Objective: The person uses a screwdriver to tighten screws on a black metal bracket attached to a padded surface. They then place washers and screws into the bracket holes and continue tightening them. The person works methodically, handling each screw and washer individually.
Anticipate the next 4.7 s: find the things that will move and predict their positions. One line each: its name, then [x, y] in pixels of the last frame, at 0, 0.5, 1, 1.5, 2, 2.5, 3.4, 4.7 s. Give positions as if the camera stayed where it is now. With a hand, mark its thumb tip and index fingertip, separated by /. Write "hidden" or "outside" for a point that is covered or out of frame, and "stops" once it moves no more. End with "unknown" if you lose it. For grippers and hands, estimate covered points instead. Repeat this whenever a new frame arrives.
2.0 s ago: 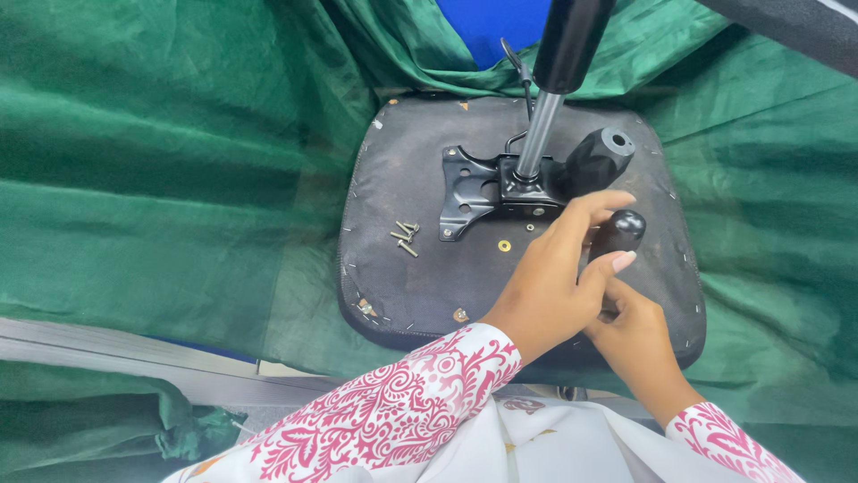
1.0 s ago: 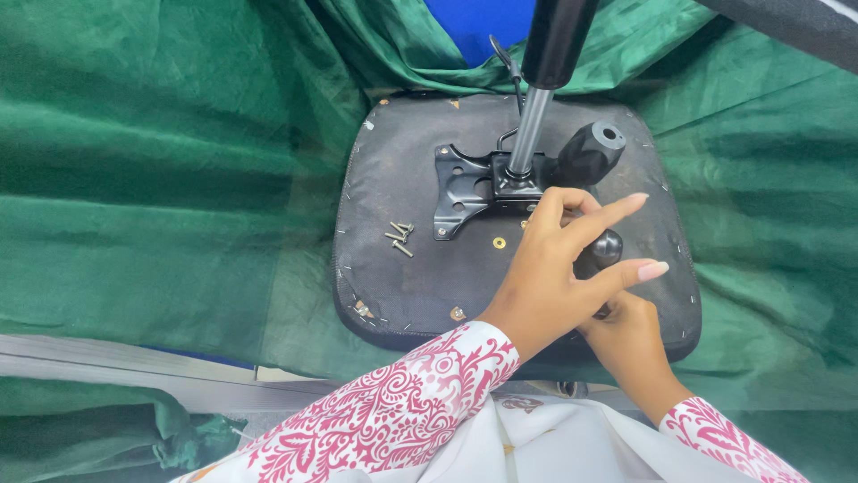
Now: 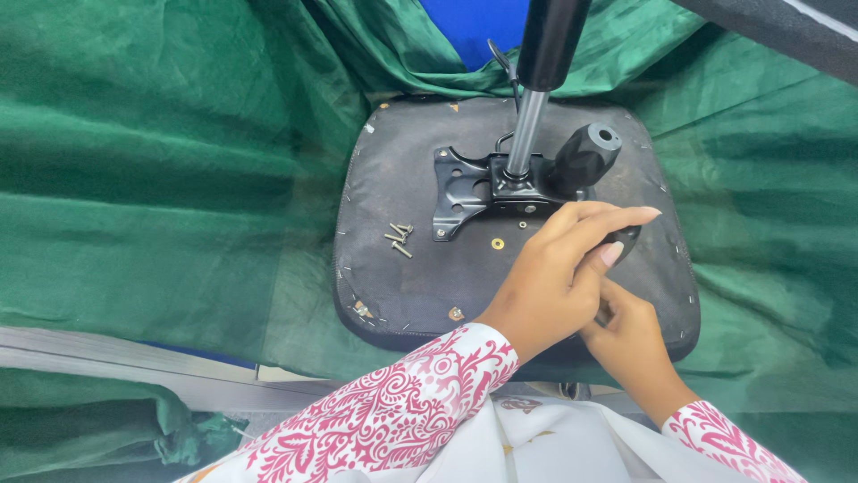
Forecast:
black-handled screwdriver: [614, 248] [610, 252] [605, 256] [595, 228] [594, 246] [593, 238] [606, 244] [611, 251]
left hand: [609, 253]/[645, 215] [645, 273]/[629, 223] [649, 265]/[641, 228] [604, 240]/[615, 190] [636, 256]/[625, 224] [627, 246]/[621, 206] [652, 248]/[627, 230] [649, 288]/[624, 265]
right hand: [576, 310]/[578, 289] [575, 307]/[584, 296] [578, 312]/[580, 310] [576, 308]/[576, 282] [576, 301]/[582, 291] [569, 313]/[569, 299] [572, 318]/[569, 309] [574, 321]/[567, 302]

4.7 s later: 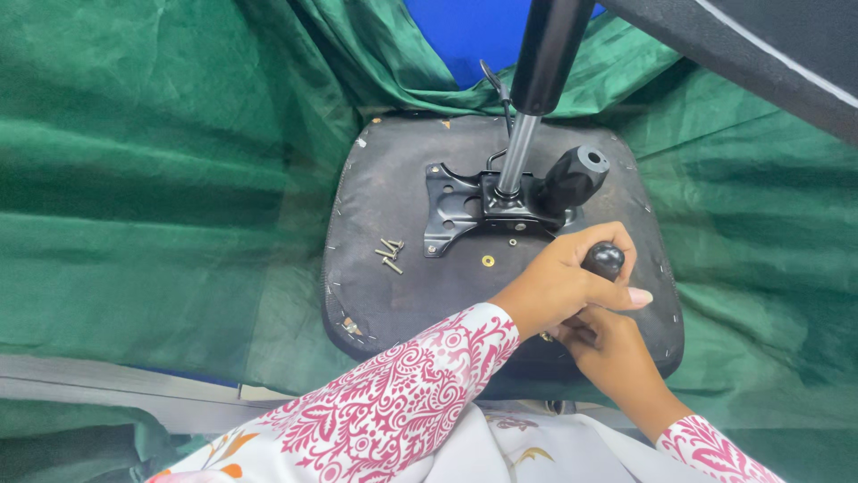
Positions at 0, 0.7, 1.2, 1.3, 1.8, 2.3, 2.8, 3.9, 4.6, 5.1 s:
black-handled screwdriver: [599, 266] [600, 264] [619, 279] [612, 276] [615, 273] [622, 276] [615, 268] [611, 272] [606, 284] [576, 267]
left hand: [638, 304]/[614, 280] [656, 268]/[603, 278] [651, 332]/[623, 300] [629, 332]/[609, 299] [669, 273]/[621, 284] [666, 319]/[624, 297] [664, 283]/[628, 273] [636, 324]/[604, 302] [653, 299]/[616, 300] [609, 313]/[573, 297]
right hand: [562, 334]/[555, 315] [569, 333]/[570, 329] [557, 329]/[555, 314] [557, 331]/[564, 309] [565, 323]/[569, 303] [558, 327]/[568, 306] [568, 328]/[573, 318] [552, 330]/[562, 314] [554, 330]/[559, 295] [549, 337]/[554, 319]

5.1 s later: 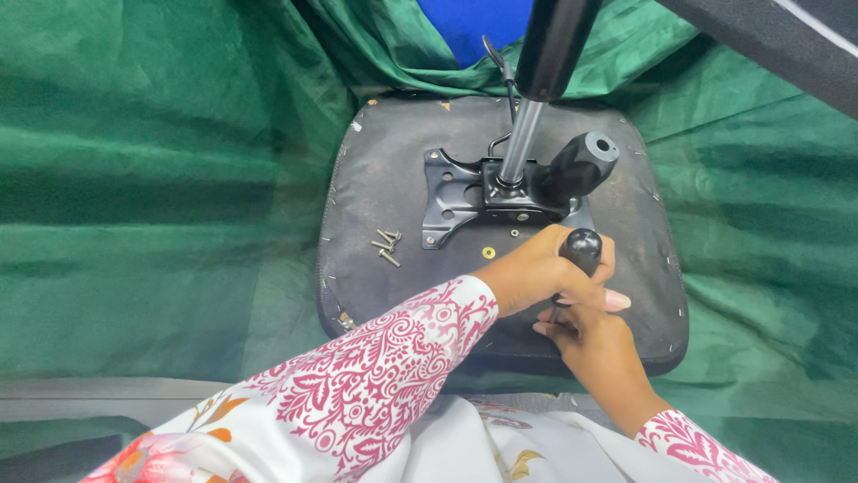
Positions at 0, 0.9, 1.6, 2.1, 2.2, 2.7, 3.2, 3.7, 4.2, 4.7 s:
black-handled screwdriver: [578, 256] [645, 278] [600, 248] [614, 259] [614, 258] [644, 298] [639, 276] [635, 275] [615, 258] [595, 242]
left hand: [613, 306]/[575, 289] [698, 321]/[669, 299] [647, 270]/[612, 278] [646, 313]/[598, 290] [645, 317]/[601, 290] [637, 357]/[622, 327] [684, 317]/[665, 265] [681, 296]/[657, 288] [664, 286]/[634, 279] [644, 285]/[596, 245]
right hand: [547, 326]/[552, 309] [559, 324]/[566, 309] [558, 321]/[566, 315] [541, 323]/[560, 327] [542, 322]/[559, 326] [548, 325]/[559, 314] [554, 319]/[562, 304] [554, 324]/[560, 303] [562, 327]/[566, 303] [563, 319]/[564, 307]

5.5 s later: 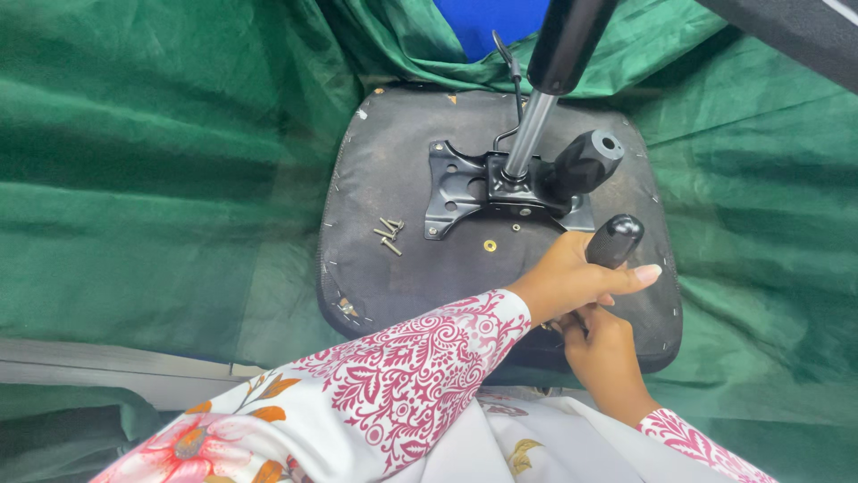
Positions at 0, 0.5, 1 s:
left hand: [653, 274]/[619, 279] [647, 283]/[613, 282] [648, 293]/[612, 287]

